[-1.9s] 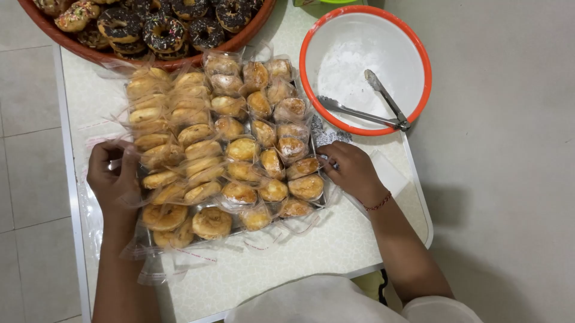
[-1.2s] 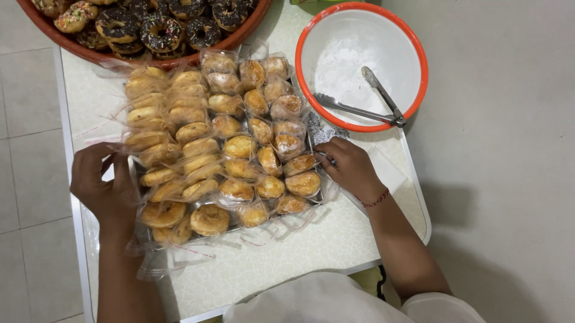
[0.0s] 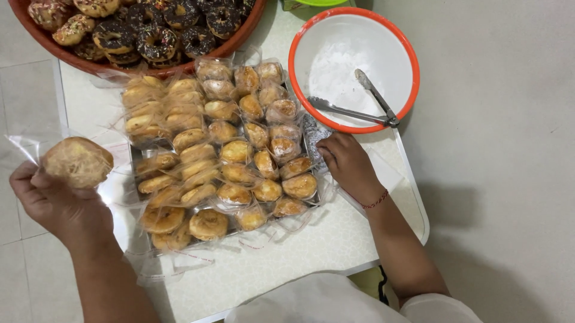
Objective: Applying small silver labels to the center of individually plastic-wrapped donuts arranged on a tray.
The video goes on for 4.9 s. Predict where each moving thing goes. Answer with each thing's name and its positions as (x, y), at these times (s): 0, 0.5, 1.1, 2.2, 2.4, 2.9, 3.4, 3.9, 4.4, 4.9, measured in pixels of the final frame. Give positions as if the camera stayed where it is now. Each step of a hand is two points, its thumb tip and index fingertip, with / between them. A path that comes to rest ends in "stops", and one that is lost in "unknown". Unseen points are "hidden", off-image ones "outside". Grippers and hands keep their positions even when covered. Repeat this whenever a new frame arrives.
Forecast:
plastic-wrapped plain donut: (78, 162) (154, 191) (239, 162) (255, 167) (250, 164) (248, 160) stops
small silver label: hidden hidden (328, 152) (274, 125) (268, 125) (262, 133) (256, 147) (250, 154) (248, 153) (247, 160)
left hand: (39, 180)/(43, 170) (129, 208)/(107, 188) (226, 167)/(220, 149) (248, 181)/(223, 141) (237, 176)/(227, 152) (232, 170)/(225, 146) stops
right hand: (320, 151)/(318, 146) (316, 160)/(316, 142) (328, 163)/(331, 145) (277, 123)/(281, 115) (275, 124)/(277, 113) (274, 130)/(274, 118) (273, 124)/(263, 128) (272, 137)/(258, 137) (270, 135)/(258, 138) (266, 140)/(259, 147)

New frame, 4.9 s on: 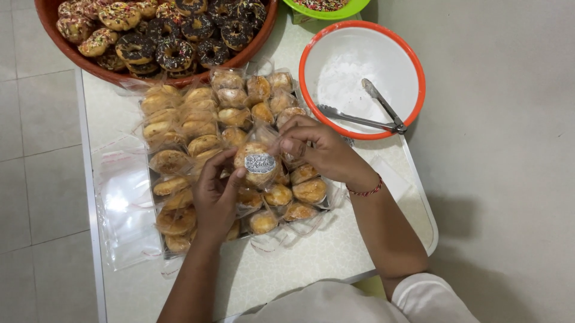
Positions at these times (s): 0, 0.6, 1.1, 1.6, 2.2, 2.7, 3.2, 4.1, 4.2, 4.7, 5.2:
plastic-wrapped plain donut: (256, 163) (256, 162) (259, 165) (280, 136) (196, 126) (153, 144) (157, 147) (171, 151) stops
small silver label: (260, 162) (259, 163) (263, 167) (281, 141) (203, 133) hidden hidden hidden hidden hidden hidden
left hand: (243, 171)/(235, 150) (242, 170)/(234, 151) (245, 172)/(236, 154) (143, 168)/(143, 171) (164, 175)/(152, 162) (158, 184)/(161, 166) (158, 175)/(152, 169) (160, 173)/(142, 153) (160, 174)/(153, 155) (138, 164)/(139, 155) (132, 154)/(145, 161)
right hand: (279, 143)/(271, 150) (275, 160)/(270, 149) (268, 175)/(267, 122) (288, 143)/(288, 105) (216, 134)/(203, 108) (174, 145)/(152, 131) (171, 138)/(162, 139) (191, 161)/(180, 138) (237, 149)/(224, 126) (334, 148)/(326, 145) (330, 150)/(322, 148)

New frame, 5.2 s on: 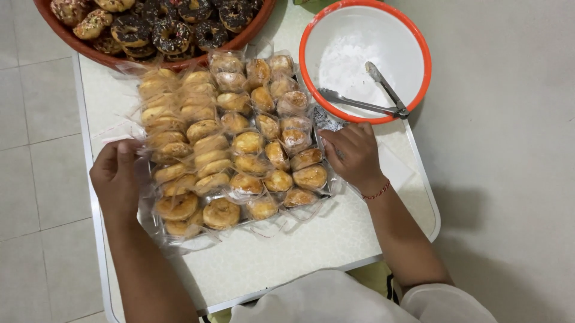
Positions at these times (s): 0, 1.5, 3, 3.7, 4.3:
left hand: (125, 141)/(140, 148) (123, 141)/(141, 149) (87, 158)/(85, 158) (103, 164)/(97, 154) (161, 169)/(150, 156)
right hand: (328, 137)/(320, 135) (334, 130)/(329, 126) (337, 130)/(330, 130) (326, 143)/(326, 131) (331, 154)/(328, 138)

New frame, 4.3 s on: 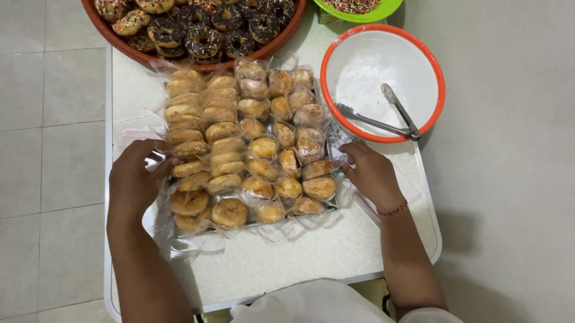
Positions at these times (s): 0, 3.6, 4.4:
left hand: (179, 163)/(170, 150) (238, 271)/(233, 264) (181, 163)/(175, 153)

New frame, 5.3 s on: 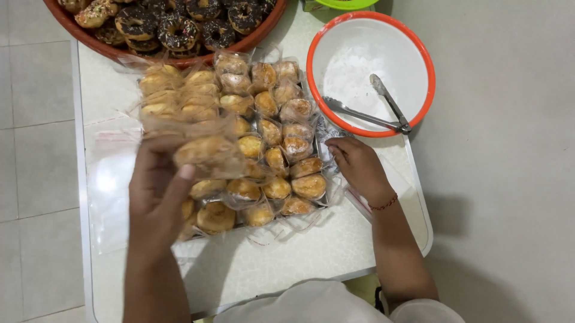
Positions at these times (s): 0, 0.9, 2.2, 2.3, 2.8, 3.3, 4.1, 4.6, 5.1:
plastic-wrapped plain donut: (208, 157) (250, 155) (256, 160) stops
small silver label: hidden (336, 158) (287, 139) (284, 147) (273, 145) (265, 145) (261, 147) (256, 151) (254, 153)
left hand: (192, 167)/(186, 148) (235, 156)/(235, 139) (232, 151)/(238, 136) (232, 149)/(240, 135) (231, 150)/(236, 134) (231, 151)/(235, 136) (232, 152)/(235, 137) (232, 148)/(236, 134) (244, 159)/(233, 137)
right hand: (333, 149)/(326, 143) (341, 161)/(339, 150) (294, 132)/(291, 123) (292, 140)/(288, 130) (291, 116)/(277, 127) (294, 113)/(274, 116) (284, 121)/(266, 112) (281, 124)/(262, 115) (271, 146)/(271, 102)

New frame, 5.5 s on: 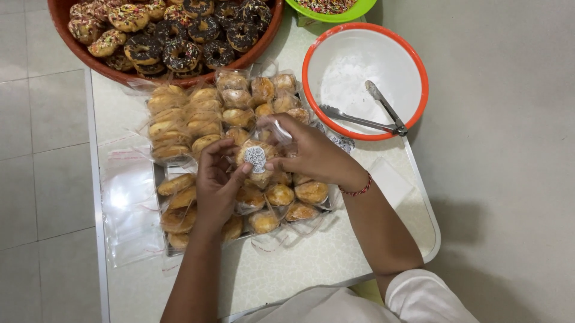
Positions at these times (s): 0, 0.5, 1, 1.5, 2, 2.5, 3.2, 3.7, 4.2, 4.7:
plastic-wrapped plain donut: (258, 161) (261, 121) (144, 154) (158, 172) (165, 167) stops
small silver label: (255, 160) (261, 124) hidden hidden hidden hidden hidden hidden hidden hidden
metal tray of wrapped donuts: (238, 161) (238, 161) (238, 161) (238, 161) (238, 161) (238, 161) (238, 161) (234, 160) (240, 181) (244, 190)
left hand: (247, 163)/(230, 140) (240, 161)/(239, 146) (252, 180)/(257, 173) (253, 177)/(258, 173) (253, 177)/(259, 171) (256, 167)/(259, 157) (257, 167)/(261, 156) (257, 167)/(259, 158) (281, 194)/(277, 175) (246, 231)/(248, 215)
right hand: (264, 166)/(259, 121) (272, 134)/(269, 94) (172, 158)/(140, 130) (171, 165)/(169, 163) (170, 158)/(163, 150) (332, 151)/(332, 145) (336, 164)/(334, 161) (326, 206)/(337, 215) (330, 218)/(336, 217) (351, 218)/(353, 226)

